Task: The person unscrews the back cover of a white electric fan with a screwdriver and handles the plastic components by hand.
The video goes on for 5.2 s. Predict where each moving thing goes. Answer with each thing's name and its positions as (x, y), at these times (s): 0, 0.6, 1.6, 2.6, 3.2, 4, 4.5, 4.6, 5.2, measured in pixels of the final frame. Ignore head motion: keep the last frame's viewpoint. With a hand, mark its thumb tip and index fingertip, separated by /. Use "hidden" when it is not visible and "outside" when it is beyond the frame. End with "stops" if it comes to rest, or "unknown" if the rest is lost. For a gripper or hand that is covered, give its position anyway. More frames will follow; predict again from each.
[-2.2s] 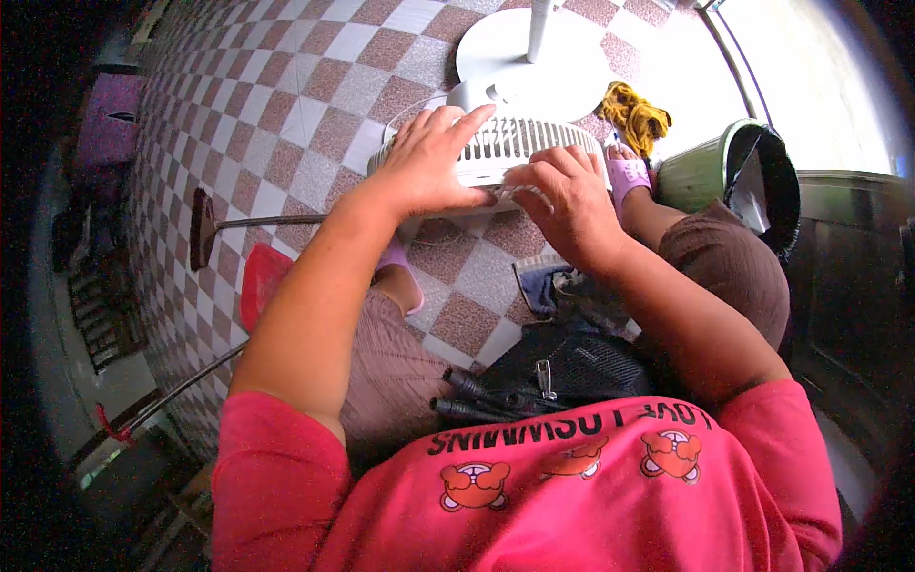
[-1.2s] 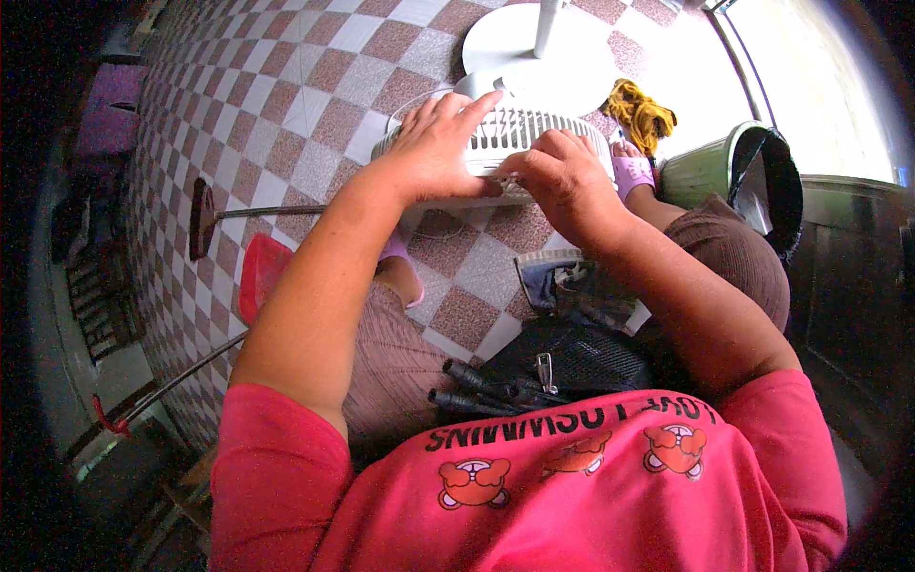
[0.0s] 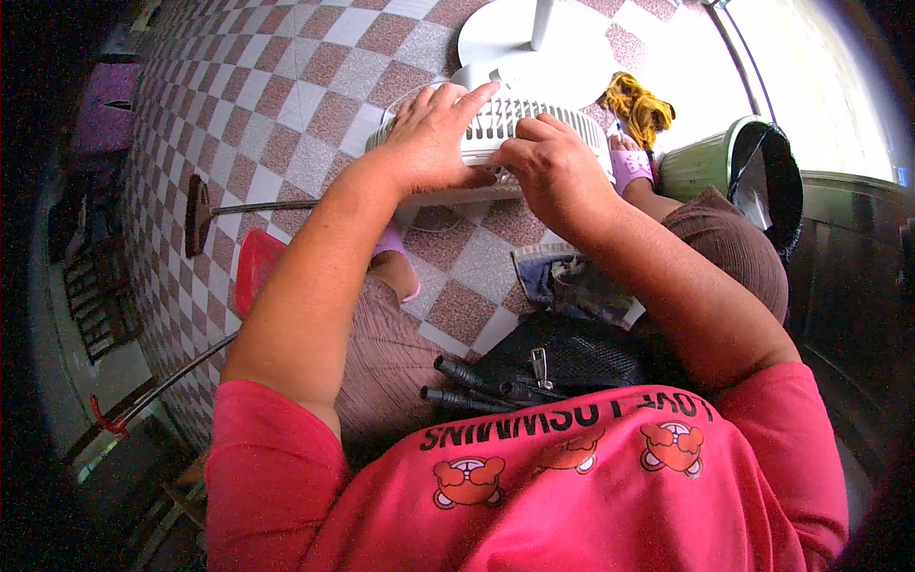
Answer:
white electric fan head: (489, 136) (489, 134) (518, 145) (504, 156) (501, 166) (480, 169) (484, 174) stops
left hand: (484, 174)/(492, 84) (479, 171)/(489, 85) (455, 182)/(471, 94) (451, 201)/(465, 116) (441, 214)/(456, 131) (486, 226)/(470, 127) (504, 225)/(499, 139) (502, 225)/(498, 141) (493, 228)/(493, 147)
right hand: (515, 171)/(508, 166) (529, 151)/(528, 143) (579, 192)/(589, 174) (574, 198)/(586, 180) (574, 212)/(559, 128) (559, 214)/(550, 144) (537, 234)/(536, 152) (535, 233)/(535, 152) (567, 245)/(570, 170)

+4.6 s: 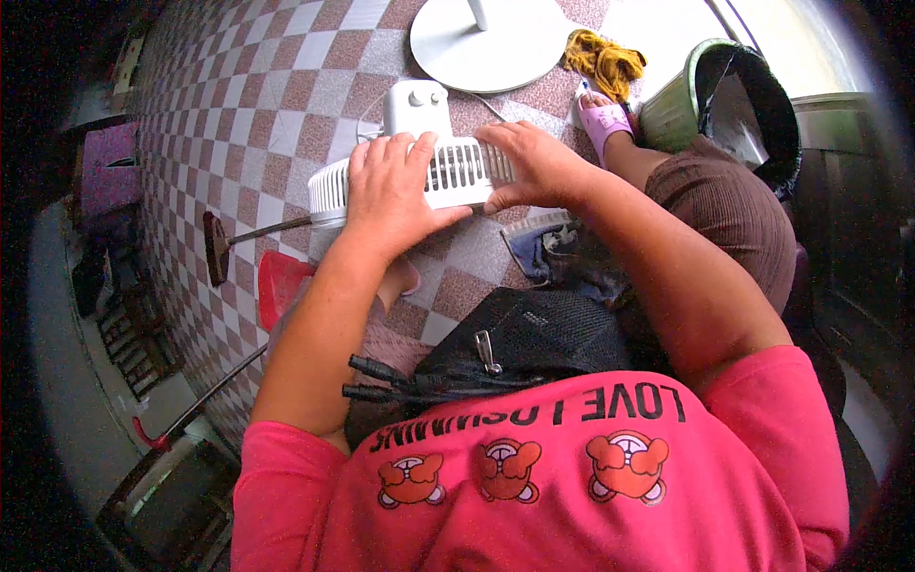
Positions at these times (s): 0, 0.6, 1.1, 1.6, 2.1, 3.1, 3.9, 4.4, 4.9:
white electric fan head: (429, 167) (430, 170) (429, 171) (429, 170) (411, 173) (437, 157) (434, 161) (456, 152) (438, 152)
left hand: (456, 211)/(431, 134) (447, 215)/(425, 141) (443, 218)/(423, 143) (451, 216)/(426, 143) (464, 212)/(431, 147) (410, 202)/(380, 145) (457, 208)/(420, 137) (436, 212)/(398, 147) (435, 195)/(398, 134)
right hand: (493, 212)/(479, 133) (540, 216)/(532, 141) (527, 202)/(517, 145) (512, 203)/(504, 128) (484, 187)/(463, 140) (537, 177)/(513, 112) (509, 168)/(466, 112) (543, 150)/(494, 92) (544, 158)/(510, 95)

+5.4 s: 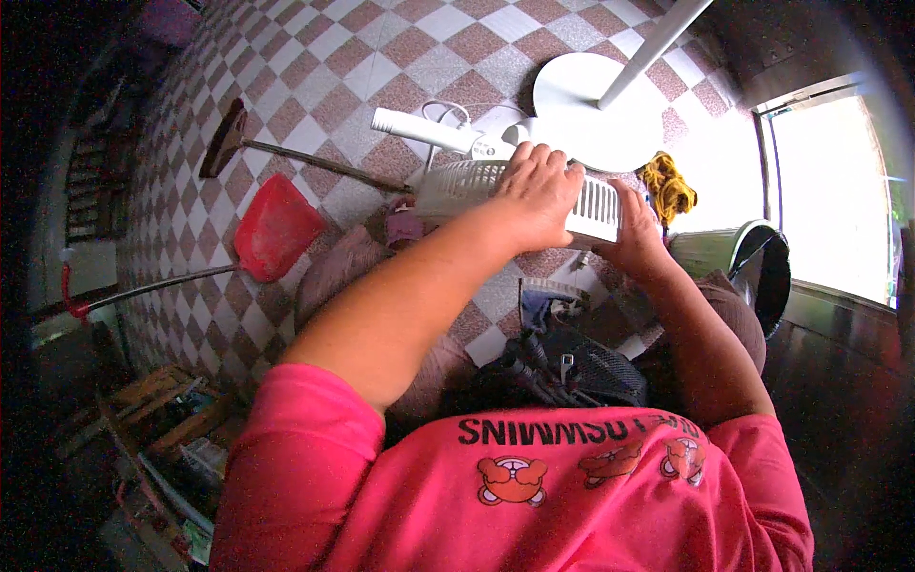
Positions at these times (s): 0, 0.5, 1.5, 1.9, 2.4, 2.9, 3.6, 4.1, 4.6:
white electric fan head: (508, 186) (547, 195) (546, 198) (549, 198) (560, 206) (545, 210) (552, 179) (558, 183) (550, 190)
left hand: (562, 226)/(569, 175) (516, 234)/(522, 153) (559, 254)/(567, 178) (527, 247)/(519, 186) (555, 227)/(538, 188) (517, 211)/(513, 172) (512, 213)/(526, 150) (529, 215)/(541, 156) (537, 227)/(551, 168)
right hand: (594, 238)/(612, 175) (615, 246)/(629, 186) (599, 244)/(597, 180) (605, 241)/(601, 178) (578, 225)/(570, 162) (594, 234)/(584, 174) (600, 218)/(610, 160) (607, 226)/(614, 160) (615, 233)/(616, 169)

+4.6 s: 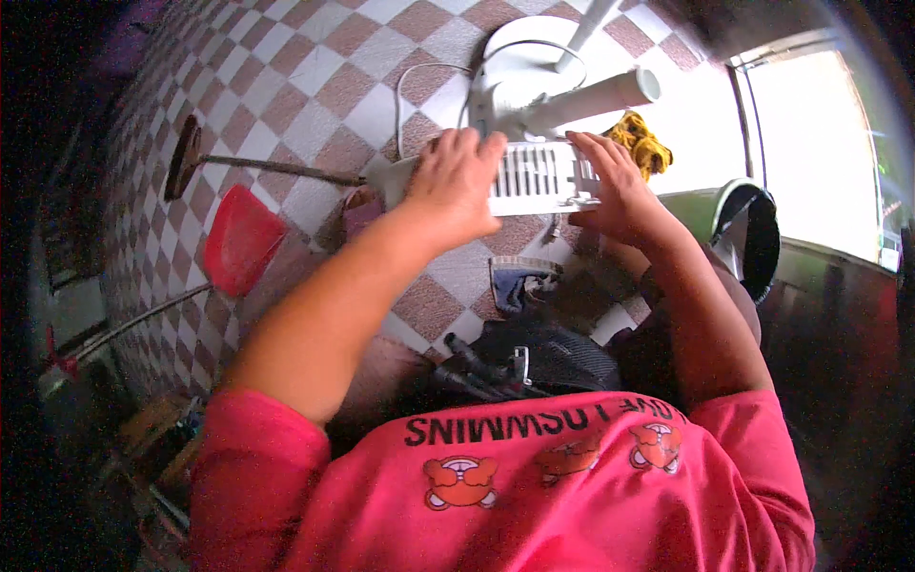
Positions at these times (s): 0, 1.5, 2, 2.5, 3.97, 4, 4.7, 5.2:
white electric fan head: (503, 169) (534, 171) (520, 181) (517, 163) (532, 178) (534, 178) (527, 175) (521, 177)
left hand: (492, 210)/(500, 145) (375, 177)/(388, 185) (427, 160)/(439, 170) (407, 160)/(411, 164) (528, 230)/(540, 146) (528, 227)/(542, 146) stops
right hand: (580, 207)/(575, 138) (626, 214)/(627, 142) (615, 217)/(617, 152) (607, 207)/(610, 139) (566, 218)/(564, 147) (566, 219)/(565, 147) (575, 230)/(571, 158) (564, 200)/(566, 162)

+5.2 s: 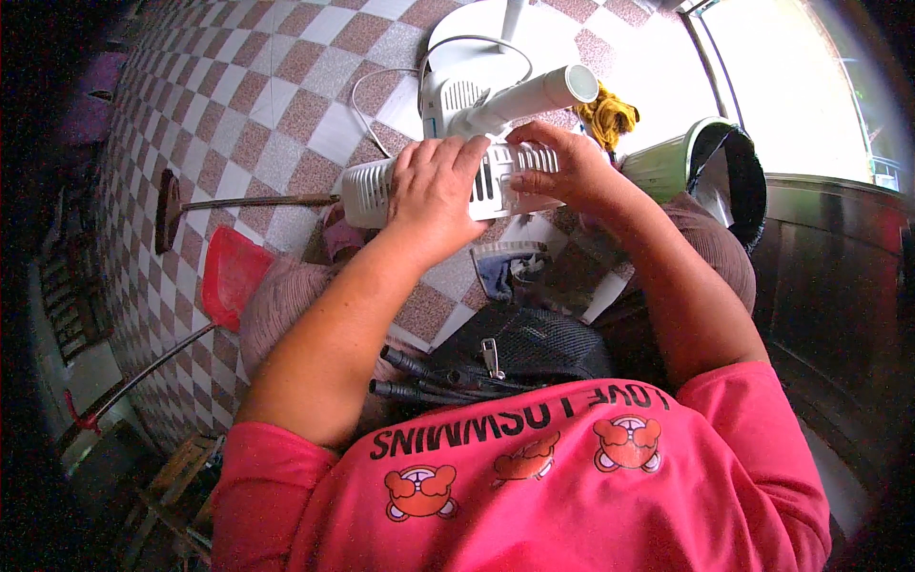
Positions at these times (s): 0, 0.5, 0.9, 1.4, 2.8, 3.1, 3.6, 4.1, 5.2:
white electric fan head: (469, 169) (468, 168) (469, 168) (460, 161) (448, 146) (442, 145) (448, 139) (443, 153) (411, 133)
left hand: (485, 210)/(484, 138) (485, 207)/(483, 135) (482, 205)/(481, 135) (466, 198)/(464, 128) (448, 192)/(423, 122) (444, 188)/(416, 122) (435, 190)/(400, 133) (426, 200)/(408, 131) (379, 156)/(356, 98)
right hand: (516, 182)/(513, 143) (511, 172)/(508, 137) (512, 172)/(509, 138) (502, 158)/(497, 129) (528, 166)/(509, 158) (503, 210)/(468, 178) (479, 228)/(437, 183) (523, 157)/(492, 121) (706, 364)/(709, 361)

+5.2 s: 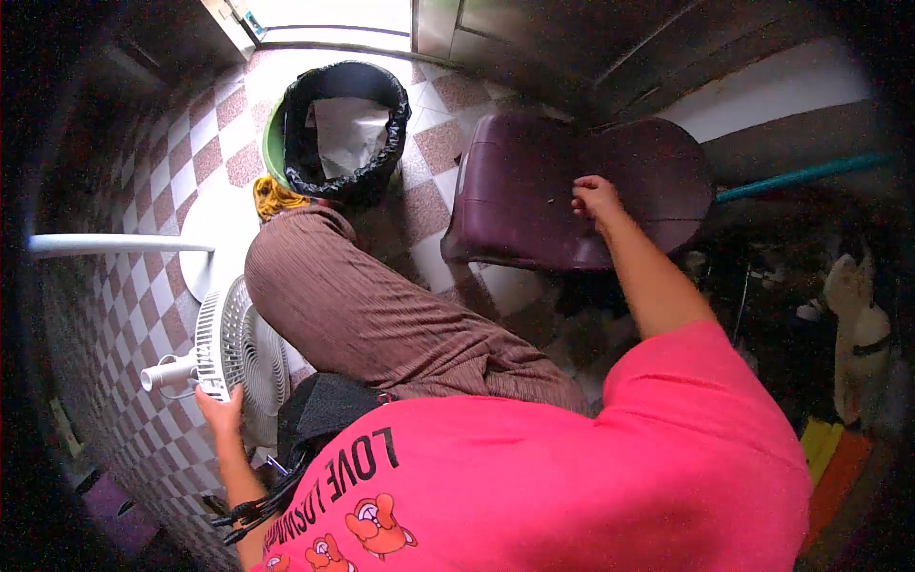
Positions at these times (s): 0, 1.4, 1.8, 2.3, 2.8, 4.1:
white electric fan head: (233, 357) (238, 356) (234, 364) (239, 377) stops
small metal screw: (552, 200) hidden hidden (249, 342) hidden hidden
left hand: (235, 386)/(197, 378) (263, 363)/(224, 358) (258, 357)/(219, 356) (244, 368)/(216, 363) (244, 365)/(215, 361) (245, 358)/(218, 351)
right hand: (573, 188)/(574, 181) (390, 115)/(390, 111) (248, 336)/(235, 333) (240, 345)/(239, 342) (240, 340)/(238, 337) (244, 339)/(244, 337)

